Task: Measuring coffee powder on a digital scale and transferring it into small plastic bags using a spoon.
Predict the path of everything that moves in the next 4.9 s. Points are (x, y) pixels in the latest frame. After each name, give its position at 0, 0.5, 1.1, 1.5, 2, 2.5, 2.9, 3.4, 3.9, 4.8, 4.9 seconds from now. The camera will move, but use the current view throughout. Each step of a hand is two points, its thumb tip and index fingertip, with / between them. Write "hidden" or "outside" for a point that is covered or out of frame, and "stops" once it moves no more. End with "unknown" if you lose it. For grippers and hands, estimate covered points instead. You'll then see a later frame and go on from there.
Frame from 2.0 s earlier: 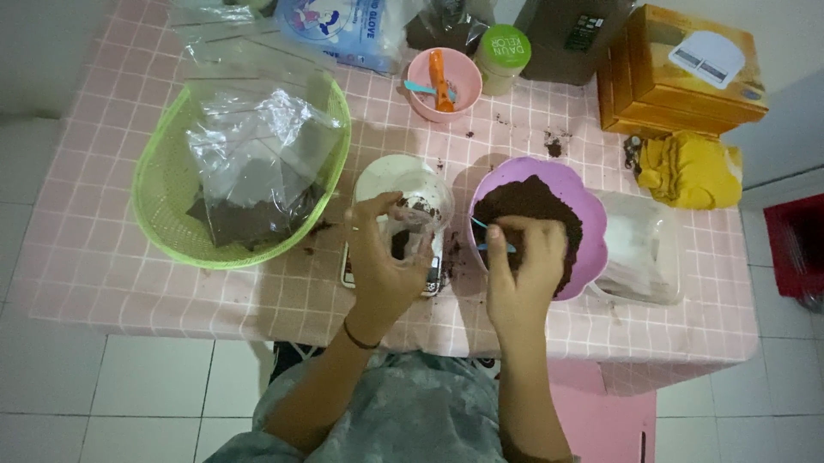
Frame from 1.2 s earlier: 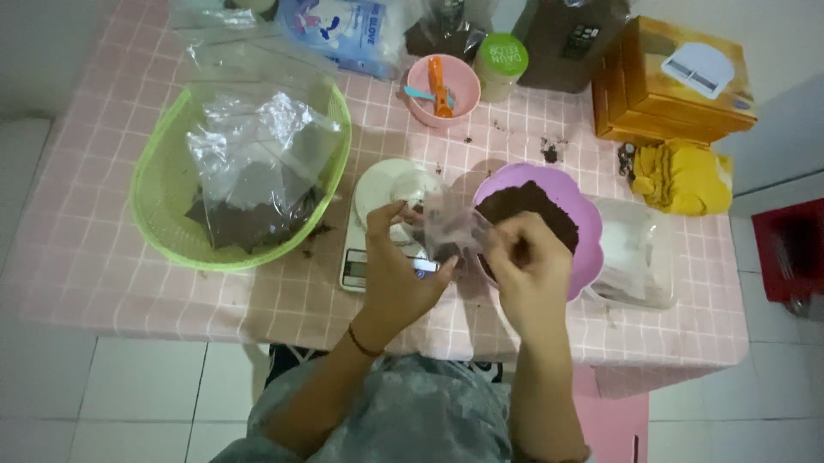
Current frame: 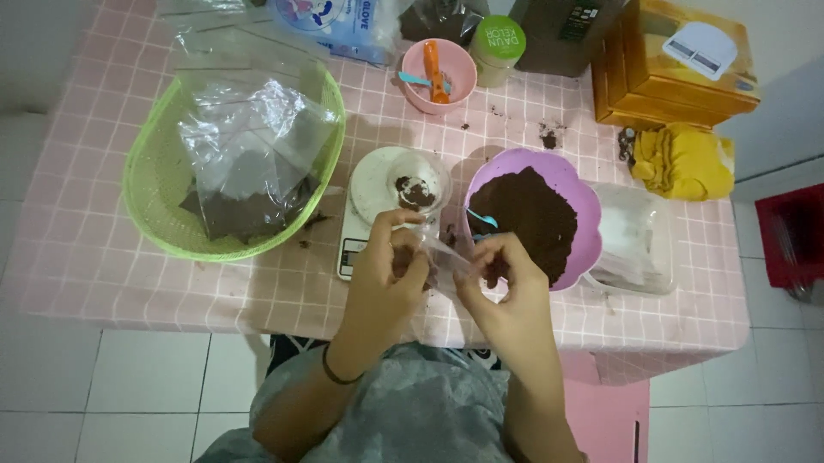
small clear plastic bag with coffee powder: (435, 256) (433, 259) (429, 264) (443, 258) (427, 249) (438, 261) (441, 272) (432, 286) (424, 286) (430, 283) (430, 278)
left hand: (420, 258)/(421, 223) (422, 237)/(421, 230) (423, 244)/(423, 244) (421, 255)/(422, 265) (406, 235)/(405, 234) (423, 242)/(433, 232) (432, 249)/(438, 226) (419, 248)/(425, 228) (411, 253)/(420, 233) (421, 300)/(439, 254) (426, 287)/(434, 255)
right hand: (459, 275)/(471, 262) (446, 251)/(442, 249) (429, 285)/(429, 270) (462, 267)/(474, 261) (424, 278)/(436, 284) (470, 263)/(450, 271) (464, 258)/(461, 280) (444, 274)/(455, 295) (451, 258)/(442, 272) (456, 265)/(443, 275) (463, 268)/(447, 264)

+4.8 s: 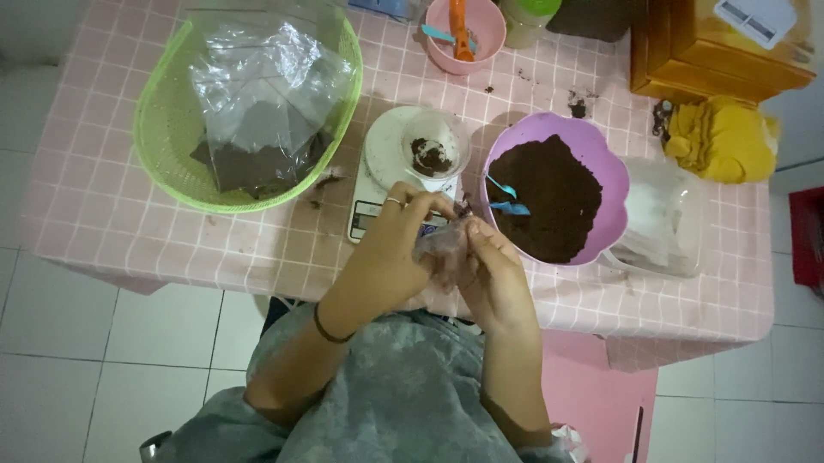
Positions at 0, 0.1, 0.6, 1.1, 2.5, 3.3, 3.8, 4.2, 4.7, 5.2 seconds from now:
small clear plastic bag with coffee powder: (442, 246) (442, 240) (424, 239) (443, 239) (455, 241) (453, 242) (439, 229) (486, 217) (451, 217) (429, 223)
left hand: (431, 263)/(452, 214) (437, 249)/(447, 215) (385, 213)/(399, 183) (427, 246)/(426, 236) (457, 219)/(456, 203) (460, 229)/(460, 200) (418, 235)/(432, 187) (430, 211)/(436, 198) (414, 198)/(452, 203) (417, 215)/(428, 189)
right hand: (470, 228)/(456, 239) (477, 232)/(460, 227) (447, 257)/(490, 209) (447, 248)/(469, 208) (463, 225)/(471, 243) (486, 228)/(485, 239) (481, 223)/(455, 228) (495, 244)/(488, 199) (496, 231)/(493, 206) (451, 240)/(445, 229)

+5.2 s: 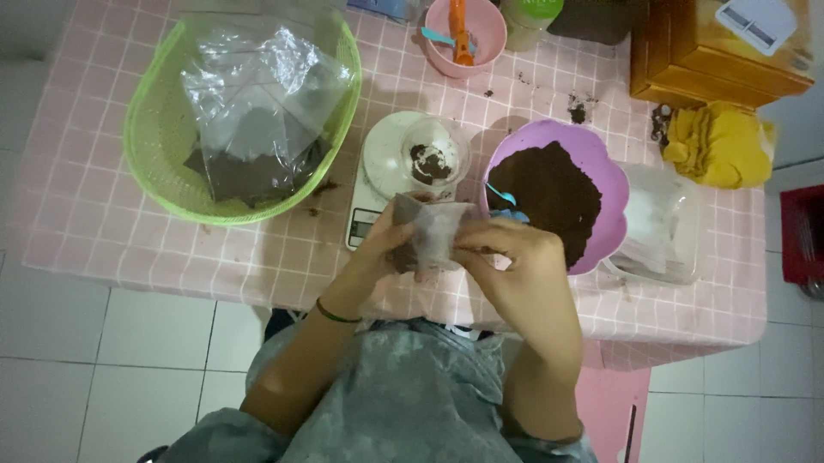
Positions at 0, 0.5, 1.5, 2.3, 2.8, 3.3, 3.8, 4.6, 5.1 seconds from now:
small clear plastic bag with coffee powder: (430, 234) (401, 213) (542, 176) (542, 162) (552, 164) (585, 180) (558, 192) (370, 134) (377, 140)
clear plastic cup: (435, 152) (436, 148) (671, 150) (660, 150) (668, 150) (708, 113) (643, 160) (464, 124) (413, 145)
left hand: (417, 223)/(428, 195) (377, 200)/(394, 176) (529, 139)/(552, 131) (520, 126)/(542, 142) (534, 124)/(552, 141) (551, 133)/(578, 152) (544, 129)/(581, 162) (339, 126)/(349, 101) (411, 151)/(382, 96)
right hand: (454, 255)/(449, 244) (473, 168)/(470, 156) (696, 172)/(710, 171) (678, 172)/(693, 171) (698, 172)/(705, 176) (738, 139)/(749, 154) (686, 151)/(706, 175) (471, 165)/(517, 121) (439, 171)/(443, 158)

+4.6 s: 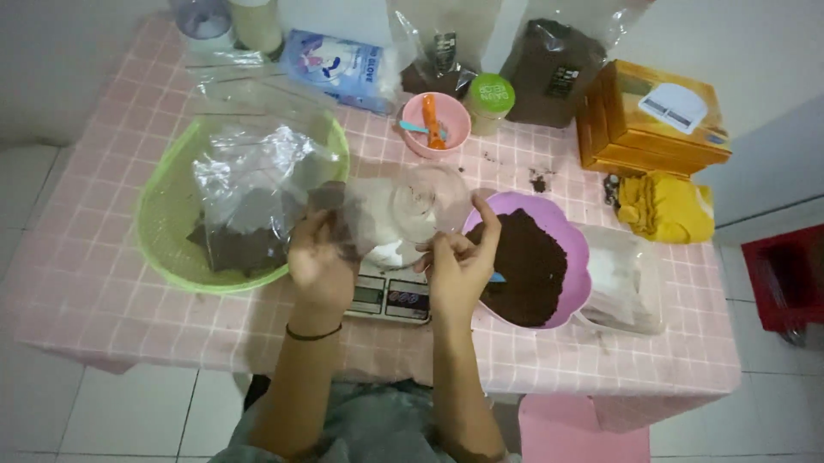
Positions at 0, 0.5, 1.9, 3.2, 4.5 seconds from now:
small clear plastic bag with coffee powder: (350, 213) (354, 222) (424, 249) (440, 232) (430, 236)
clear plastic cup: (431, 203) (390, 220) stops
left hand: (323, 209)/(332, 187) (383, 231)/(358, 186) (404, 233)/(406, 219) (431, 250)/(410, 196) (389, 210)/(388, 224)
right hand: (439, 238)/(475, 201) (414, 242)/(417, 231) (454, 257)/(457, 241) (488, 217)/(502, 215) (483, 214)/(485, 201)

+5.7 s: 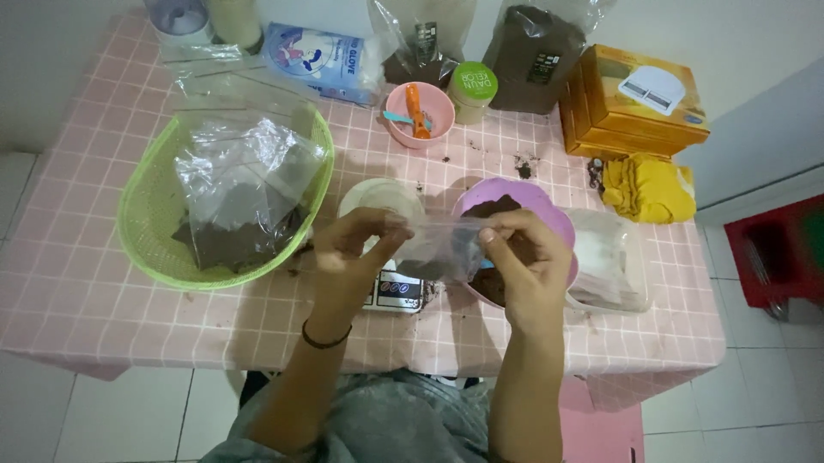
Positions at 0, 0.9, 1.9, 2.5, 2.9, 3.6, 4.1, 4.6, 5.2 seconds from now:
small clear plastic bag with coffee powder: (440, 250) (436, 254) (425, 264) (386, 247) (370, 255) (359, 241) (252, 193) stops
left hand: (409, 230)/(402, 223) (418, 239)/(415, 233) (431, 268)/(426, 246) (358, 238)/(400, 235) (344, 227)/(357, 214) (332, 260)/(332, 259) (223, 212)/(228, 207) (312, 220)/(298, 158) (464, 283)/(460, 257)
right hand: (478, 235)/(481, 227) (464, 245)/(466, 240) (434, 255)/(443, 251) (332, 293)/(318, 273) (337, 283)/(341, 235) (391, 192)/(385, 191) (293, 219)/(294, 202) (326, 243)/(347, 171) (476, 241)/(480, 220)

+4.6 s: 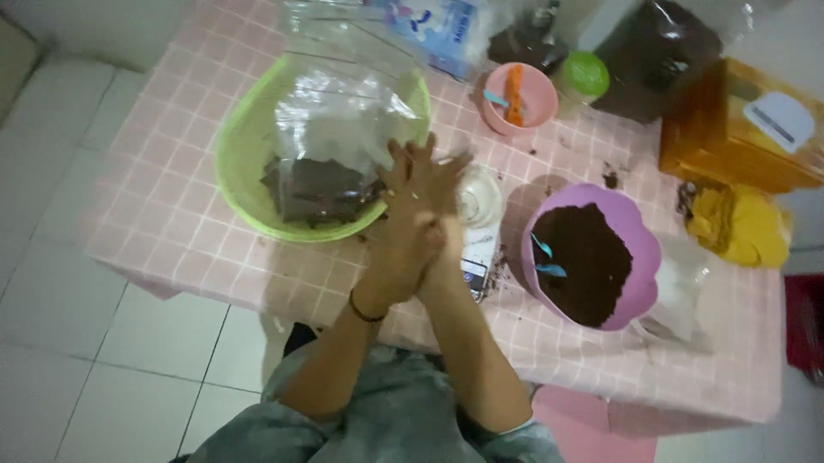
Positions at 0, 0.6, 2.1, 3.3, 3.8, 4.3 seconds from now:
blue measuring scoop: (550, 270) (550, 270) (566, 243) (572, 233) (569, 233) (499, 200)
small turquoise spoon: (542, 246) (547, 242) (617, 267) (593, 255) (593, 261) (602, 263)
left hand: (416, 194)/(418, 127) (535, 284)/(537, 257) (552, 246)/(545, 255) (544, 226)/(537, 240) (541, 226)/(536, 241) (473, 198)/(462, 218)
right hand: (434, 222)/(462, 150) (555, 243)/(565, 222) (607, 289)/(605, 294) (580, 289)/(574, 301) (578, 291)/(577, 301) (589, 288)/(586, 302)

